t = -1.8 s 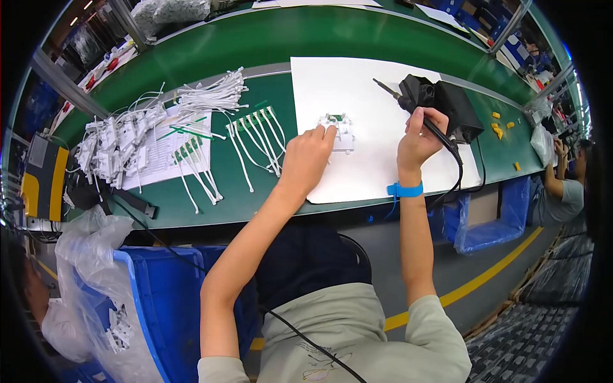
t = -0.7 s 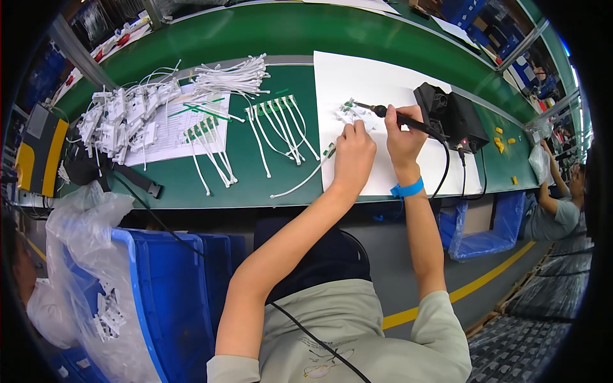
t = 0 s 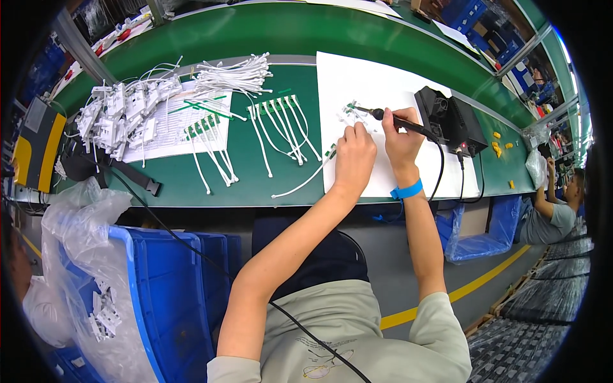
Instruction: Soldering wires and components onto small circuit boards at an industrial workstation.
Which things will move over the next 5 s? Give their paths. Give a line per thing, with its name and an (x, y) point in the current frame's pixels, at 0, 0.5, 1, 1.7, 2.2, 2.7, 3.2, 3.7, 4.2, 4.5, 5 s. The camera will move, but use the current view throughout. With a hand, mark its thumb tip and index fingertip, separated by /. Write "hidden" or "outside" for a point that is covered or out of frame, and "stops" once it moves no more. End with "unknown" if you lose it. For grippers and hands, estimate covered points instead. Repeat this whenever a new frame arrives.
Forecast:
black soldering iron: (394, 119) (393, 119) (393, 120) (393, 121) (466, 128) (472, 114) (464, 108) (447, 108) stops
white plastic housing with circuit board: (355, 118) (355, 118) (355, 117) (355, 117) (354, 118) (355, 118) (355, 118) (355, 117) (369, 104) (378, 96) (242, 7)
right hand: (383, 110)/(390, 115) (384, 109)/(391, 115) (383, 109)/(389, 116) (382, 110)/(390, 119) (453, 111)/(455, 120) (464, 104)/(466, 113) (450, 100)/(446, 105) (429, 120)/(429, 118) (367, 129)/(374, 118) (381, 114)/(395, 107) (329, 102)/(344, 80)

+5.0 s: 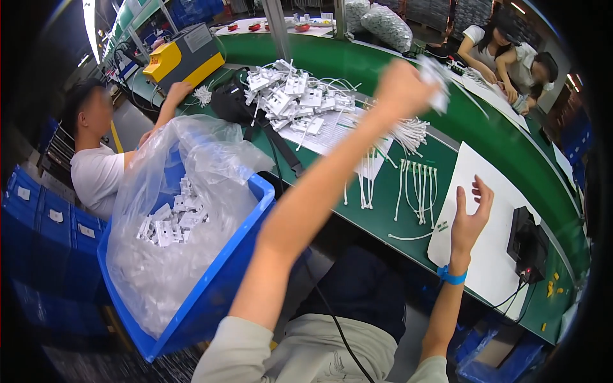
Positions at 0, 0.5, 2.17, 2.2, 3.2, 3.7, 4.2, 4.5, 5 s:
green circuit board strip with white wires: (367, 168) (367, 168) (381, 180) (381, 178) (388, 175) (373, 174) (380, 177) stops
left hand: (431, 87)/(417, 91) (248, 53)/(245, 65) (380, 168)/(382, 166) (381, 168)/(383, 166) (401, 159)/(393, 168) (381, 152)/(375, 161) (383, 163)/(382, 166) (381, 147)/(373, 172) (384, 145)/(370, 172)
right hand: (460, 189)/(476, 177) (459, 198)/(468, 188) (395, 169)/(397, 178) (395, 166)/(398, 177) (406, 156)/(401, 172) (388, 167)/(392, 180) (389, 158)/(389, 175) (383, 163)/(382, 179) (388, 161)/(383, 177)

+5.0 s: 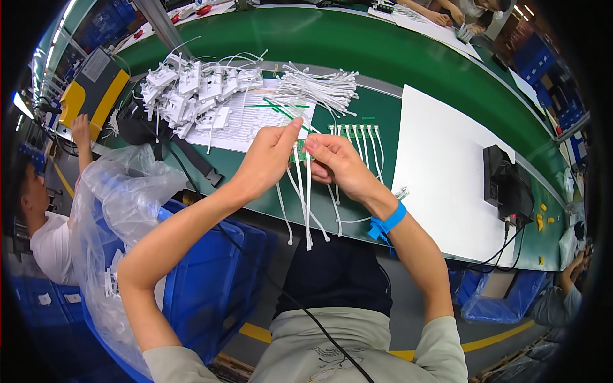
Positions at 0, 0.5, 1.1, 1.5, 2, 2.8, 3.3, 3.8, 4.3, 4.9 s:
green circuit board strip with white wires: (300, 165) (316, 160) (321, 160) (323, 156) (290, 173) (297, 137) (305, 141) hidden hidden (278, 164)
left hand: (299, 119)/(290, 156) (313, 125)/(302, 156) (315, 137)/(317, 165) (315, 132)/(322, 158) (290, 153)/(277, 166) (290, 132)/(294, 122) (297, 129)/(304, 125) (281, 117)/(298, 122) (273, 117)/(294, 126) (263, 124)/(280, 122)
right hand: (306, 140)/(306, 161) (320, 127)/(310, 145) (326, 130)/(309, 149) (330, 117)/(329, 145) (298, 165)/(314, 168) (295, 136)/(305, 147) (309, 125)/(311, 146) (272, 152)/(278, 143) (269, 157)/(275, 150) (282, 135)/(286, 138)

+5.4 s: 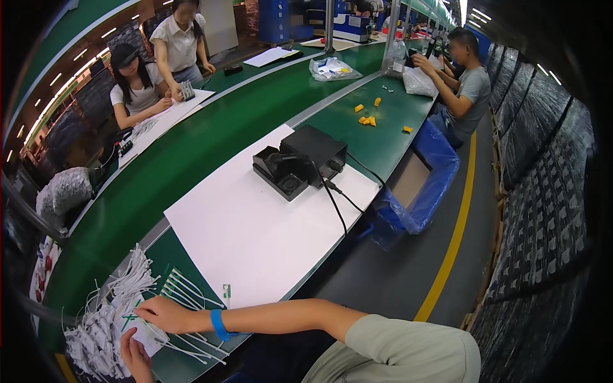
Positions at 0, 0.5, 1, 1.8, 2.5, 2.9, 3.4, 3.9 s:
green circuit board strip with white wires: (168, 343) (169, 343) (175, 341) (172, 344) (166, 341) (176, 352) stops
small green circuit board with white wire: hidden hidden hidden (161, 345) (152, 354) stops
left hand: (129, 337)/(130, 328) (127, 334)/(123, 323) (133, 336)/(132, 329) (150, 335)/(149, 332) outside outside outside unknown
right hand: (136, 313)/(146, 317) (138, 313)/(145, 316) (144, 312)/(147, 314) (158, 332)/(161, 320) (148, 323)/(155, 311) (146, 340)/(155, 326) (145, 328)/(157, 317) (148, 302)/(157, 295)

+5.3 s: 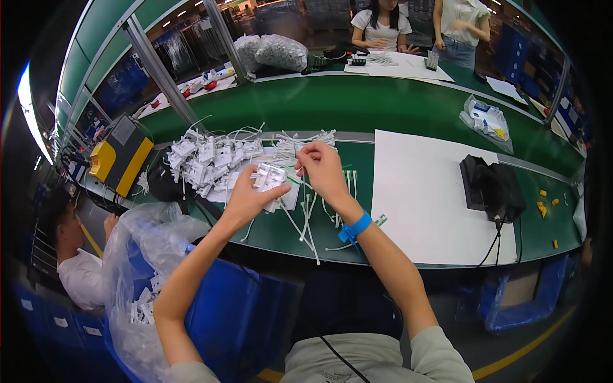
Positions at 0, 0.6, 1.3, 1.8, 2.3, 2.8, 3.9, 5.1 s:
white plastic housing: (269, 178) (277, 184) (285, 190) (284, 191) (275, 186) (281, 185) (278, 189) (290, 217)
small green circuit board with white wire: (298, 161) (278, 172) (285, 181) (284, 181) (279, 178) (287, 176) (286, 182) (299, 206)
left hand: (286, 187)/(264, 170) (298, 194)/(276, 179) (304, 199)/(278, 185) (303, 200)/(278, 187) (288, 202)/(270, 180) (293, 195)/(270, 175) (281, 178)/(276, 176) (299, 208)/(294, 201)
right hand: (298, 154)/(299, 157) (288, 170)/(289, 165) (296, 181)/(298, 177) (291, 184)/(294, 181) (289, 189)/(287, 181) (299, 179)/(303, 168) (301, 188)/(294, 183) (329, 190)/(337, 197)

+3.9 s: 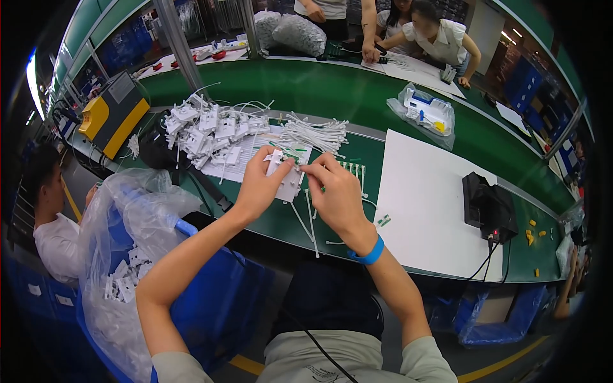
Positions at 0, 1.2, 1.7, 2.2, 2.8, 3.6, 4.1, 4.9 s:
black soldering iron: (491, 200) (491, 200) (491, 200) (491, 200) (491, 200) (489, 198) (496, 196) (469, 195)
white plastic housing: (285, 171) (296, 204) (351, 187) (398, 189) (411, 190) (413, 189) (415, 191) (409, 193)
small green circuit board with white wire: (297, 166) (306, 193) hidden hidden (418, 184) (421, 187) (420, 187) (415, 194)
left hand: (291, 161)/(285, 158) (306, 196)/(302, 187) (364, 179)/(357, 170) (408, 185)/(403, 180) (417, 187)/(408, 175) (403, 204)/(416, 188) (410, 205)/(419, 190) (395, 198)/(410, 195)
right hand: (312, 175)/(306, 169) (336, 181)/(341, 190) (374, 177)/(361, 194) (420, 180)/(402, 191) (420, 189)/(423, 193) (480, 189)/(485, 193) (489, 188)/(488, 196) (461, 189)/(465, 189)

